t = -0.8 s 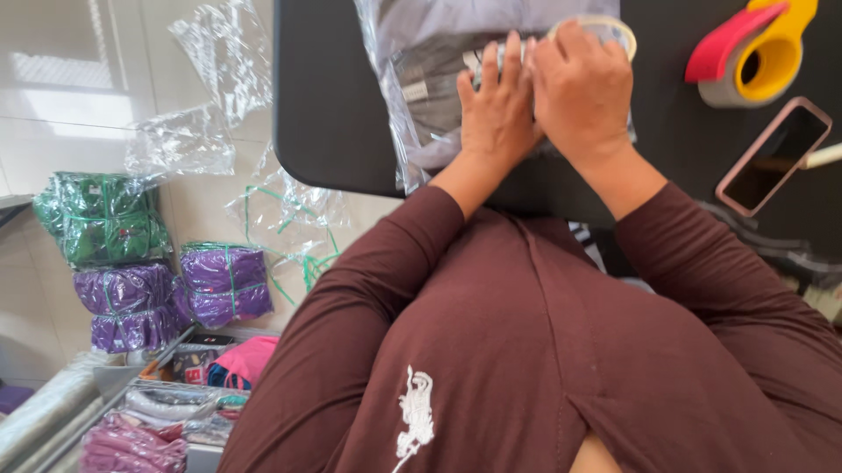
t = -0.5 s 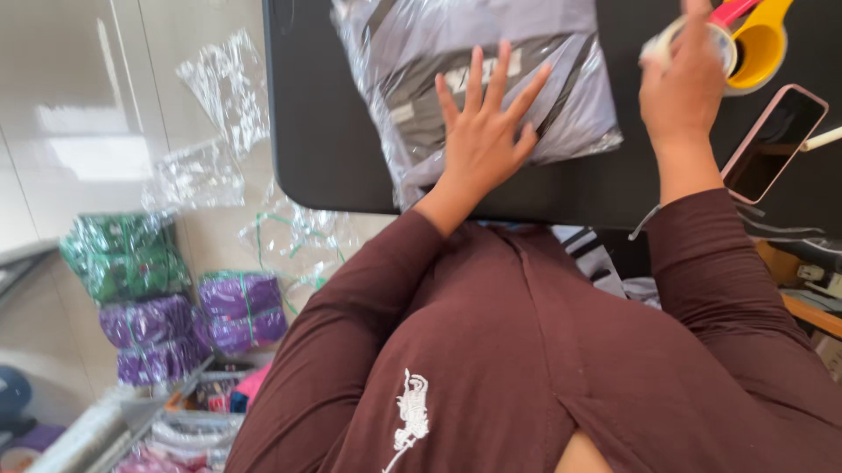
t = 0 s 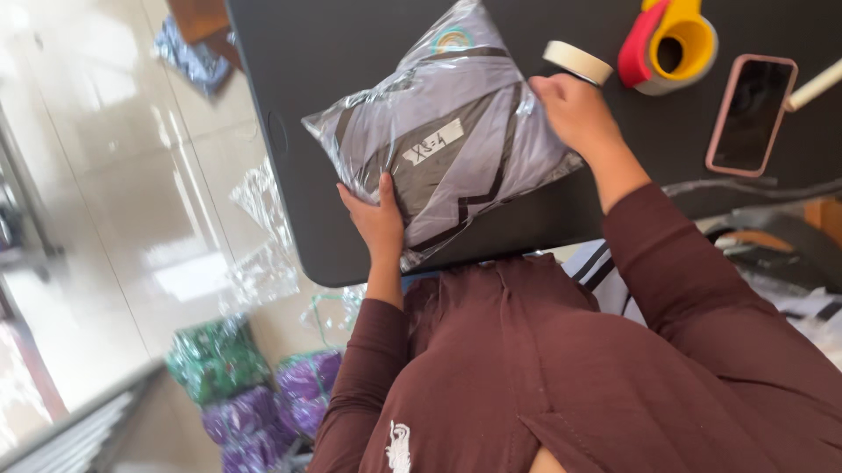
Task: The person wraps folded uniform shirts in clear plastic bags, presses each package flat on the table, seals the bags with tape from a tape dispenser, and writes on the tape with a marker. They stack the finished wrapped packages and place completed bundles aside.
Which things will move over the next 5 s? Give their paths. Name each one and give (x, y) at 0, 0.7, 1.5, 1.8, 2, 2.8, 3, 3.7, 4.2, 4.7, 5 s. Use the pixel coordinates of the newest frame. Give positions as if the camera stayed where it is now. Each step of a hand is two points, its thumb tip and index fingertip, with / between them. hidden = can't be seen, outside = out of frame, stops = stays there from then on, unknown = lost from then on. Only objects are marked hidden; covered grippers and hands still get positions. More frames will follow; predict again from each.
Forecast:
gray shirts wrapped in clear plastic: (441, 138) (474, 258) outside outside outside (616, 461) (619, 465) outside hidden hidden hidden
left hand: (385, 177)/(338, 185) (387, 163)/(388, 133) outside/(537, 452) outside outside/(654, 453) (586, 436)/(623, 421) (590, 439)/(630, 419) (539, 461)/(561, 443) (400, 280)/(405, 256) (407, 229)/(413, 217) (477, 147)/(476, 120)
right hand: (533, 92)/(541, 99) (510, 331)/(528, 308) outside outside outside (526, 472)/outside outside outside (536, 297)/(545, 285) (606, 181)/(615, 162) (673, 234)/(680, 229)

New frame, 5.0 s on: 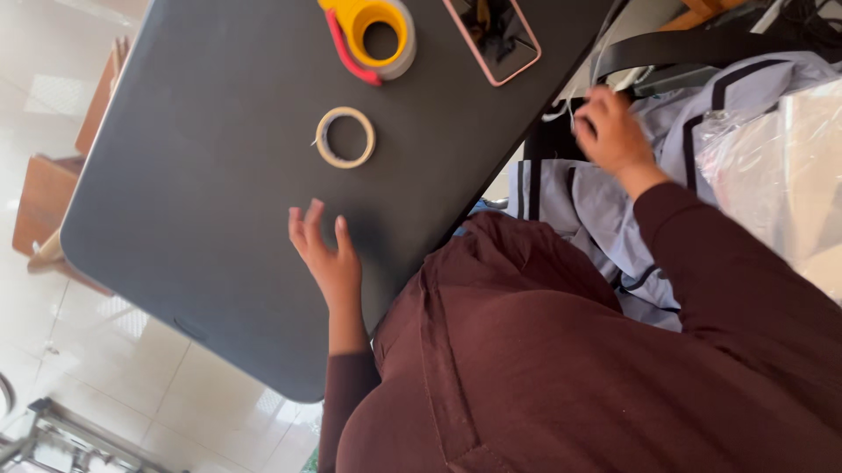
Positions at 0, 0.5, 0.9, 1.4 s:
masking tape roll: (345, 137) (373, 90) (390, 64) (390, 64)
stack of clear plastic bags: (783, 184) (824, 239) (756, 274) hidden
loose gray uniform shirt: hidden (684, 217) (695, 290) (695, 280)
left hand: (341, 221)/(319, 206) (362, 126)/(334, 107) (356, 157)/(353, 141) (350, 258)/(356, 249)
right hand: (567, 132)/(569, 122) (721, 211)/(722, 203) (702, 332)/(726, 333) outside

